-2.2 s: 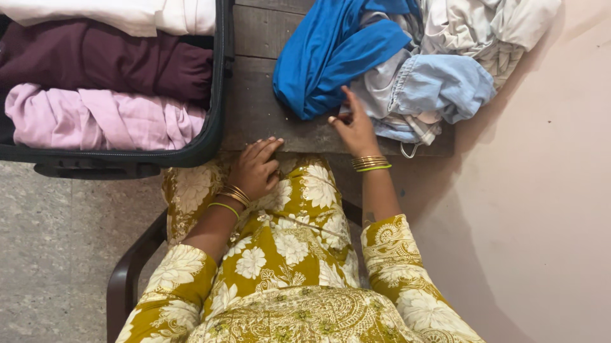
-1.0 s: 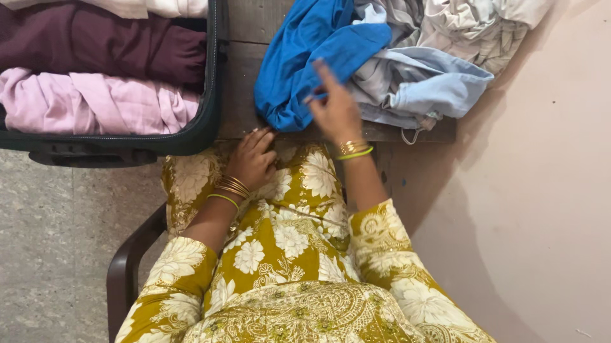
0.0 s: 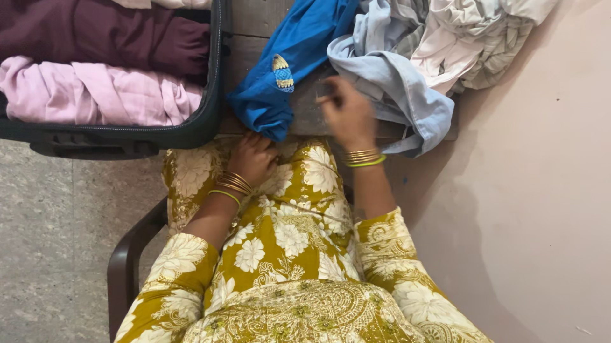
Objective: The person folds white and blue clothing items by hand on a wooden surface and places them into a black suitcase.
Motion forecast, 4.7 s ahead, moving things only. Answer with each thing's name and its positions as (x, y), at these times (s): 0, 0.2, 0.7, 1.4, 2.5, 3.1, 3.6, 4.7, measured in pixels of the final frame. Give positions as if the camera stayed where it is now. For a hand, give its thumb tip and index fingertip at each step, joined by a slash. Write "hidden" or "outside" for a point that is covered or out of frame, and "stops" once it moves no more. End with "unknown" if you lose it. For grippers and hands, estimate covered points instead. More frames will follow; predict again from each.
bright blue garment: (289, 57) (289, 57) (289, 57) (289, 57) (289, 57) (289, 57) (289, 57) (313, 42)
light blue garment: (391, 81) (391, 81) (386, 82) (430, 58) (397, 55) stops
right hand: (323, 101)/(330, 81) (388, 108)/(430, 76) (422, 123)/(433, 107) (464, 83)/(460, 48) (449, 111)/(452, 112) (442, 124)/(455, 118) (324, 76)/(335, 55) (324, 66)/(319, 57)

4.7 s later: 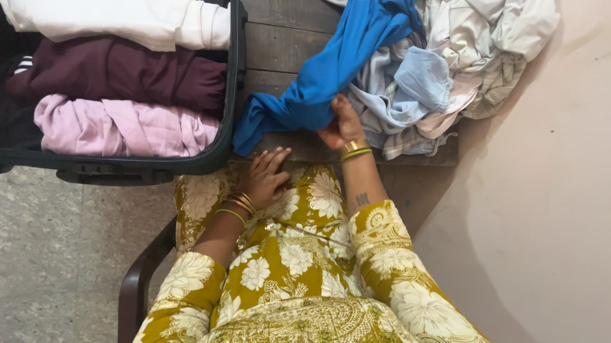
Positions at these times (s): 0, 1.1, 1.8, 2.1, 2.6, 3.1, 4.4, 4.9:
bright blue garment: (325, 78) (329, 82) (329, 82) (329, 82) (332, 78) (371, 58) stops
light blue garment: (406, 91) (404, 102) (421, 87) (424, 95) stops
white garment: (511, 27) (511, 27) (511, 27) (511, 27) (511, 27) (511, 27) (511, 27) outside
right hand: (333, 98)/(329, 90) (349, 132)/(371, 127) (383, 105)/(390, 115) (353, 137)/(367, 132) (313, 134)/(335, 98) (351, 115)/(362, 96) (488, 80)/(516, 64) (501, 56)/(542, 31)

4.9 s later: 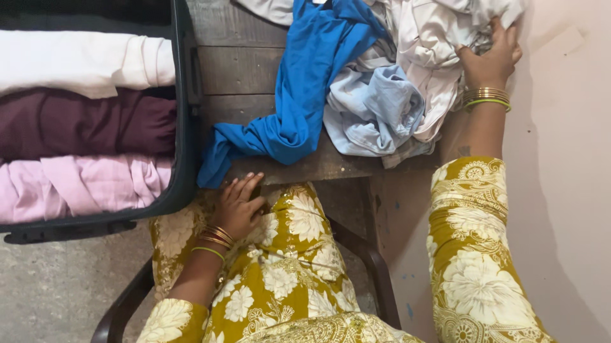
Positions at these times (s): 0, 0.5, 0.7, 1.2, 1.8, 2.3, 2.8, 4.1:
white garment: (473, 17) (417, 18) (351, 63) (338, 101) (325, 111) (272, 138) (267, 142) (295, 155)
left hand: (259, 213)/(262, 202) (261, 214)/(263, 202) (263, 214)/(264, 203) (263, 214)/(263, 204) (271, 209)/(268, 198) (241, 164)/(270, 159) (253, 166)/(258, 154) (317, 232)/(333, 215)
right hand: (457, 51)/(492, 20) (385, 84)/(400, 48) (338, 129)/(334, 114) (358, 131)/(355, 134) (317, 148)/(318, 142) (280, 201)/(274, 193) (296, 165)/(291, 169) (336, 138)/(311, 141)

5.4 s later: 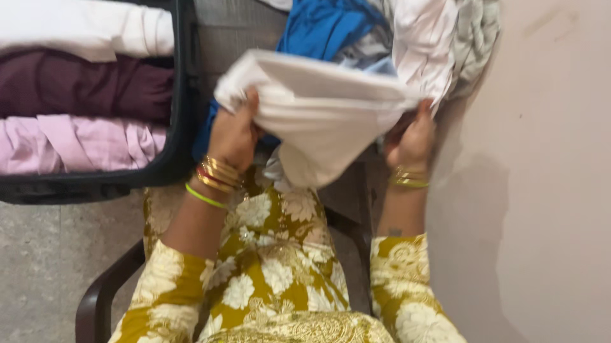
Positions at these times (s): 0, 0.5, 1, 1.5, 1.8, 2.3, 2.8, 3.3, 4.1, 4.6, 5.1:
bright blue garment: (320, 33) (320, 33) (320, 33) (320, 33) (320, 33) (305, 56) (455, 33) (439, 80) (412, 102) stops
white garment: (320, 110) (324, 114) (326, 133) (280, 134) (267, 129) (260, 155) (304, 128) (283, 149) (275, 150) (271, 126) (255, 80)
left hand: (253, 93)/(256, 78) (264, 103)/(256, 87) (254, 127)/(276, 129) (270, 157)/(279, 127) (265, 155)/(273, 151) (260, 217)/(278, 190) (235, 205)/(258, 173) (262, 186)/(276, 148) (257, 174)/(268, 136) (247, 171)/(266, 116) (225, 138)/(221, 84)
right hand: (428, 94)/(409, 89) (491, 81)/(474, 103) (450, 114)/(435, 111) (313, 162)/(306, 163) (297, 119)/(301, 106) (281, 97)/(312, 89) (544, 35)/(513, 12) (412, 120)/(434, 110) (375, 134)/(379, 131) (292, 138)/(284, 122) (474, 3)/(442, 15)

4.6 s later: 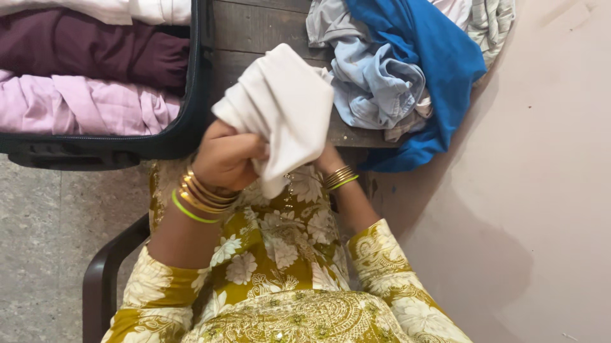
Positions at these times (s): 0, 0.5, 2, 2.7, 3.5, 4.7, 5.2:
white garment: (284, 110) (272, 59) (333, 81) (322, 113) (329, 120) (334, 84) (342, 79)
left hand: (262, 150)/(283, 95) (242, 115)/(239, 61) (205, 59)/(229, 48) (216, 120)/(243, 122) (216, 126)/(223, 134) (276, 132)/(277, 124) (330, 153)/(327, 114)
right hand: (302, 124)/(293, 108) outside (429, 97)/(462, 78) (449, 176)/(431, 158) (486, 183)/(479, 170) (400, 111)/(405, 107) (415, 89)/(407, 84)

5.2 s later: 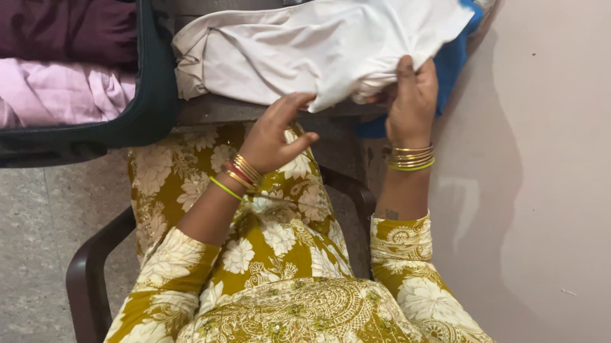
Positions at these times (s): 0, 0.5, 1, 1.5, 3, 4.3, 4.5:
white garment: (325, 52) (285, 64) (286, 69) (292, 78) (279, 90) (248, 64) (251, 65)
left hand: (317, 136)/(310, 94) (273, 72)/(266, 36) (260, 80)/(248, 53) (230, 72)/(224, 67) (215, 64)/(207, 63) (268, 88)/(272, 86) (266, 87)/(270, 87)
right hand: (407, 58)/(398, 53) (325, 61)/(330, 18) (354, 7)/(365, 8) (408, 32)/(410, 19) (346, 56)/(349, 47) (284, 93)/(285, 81) (283, 94)/(283, 83)

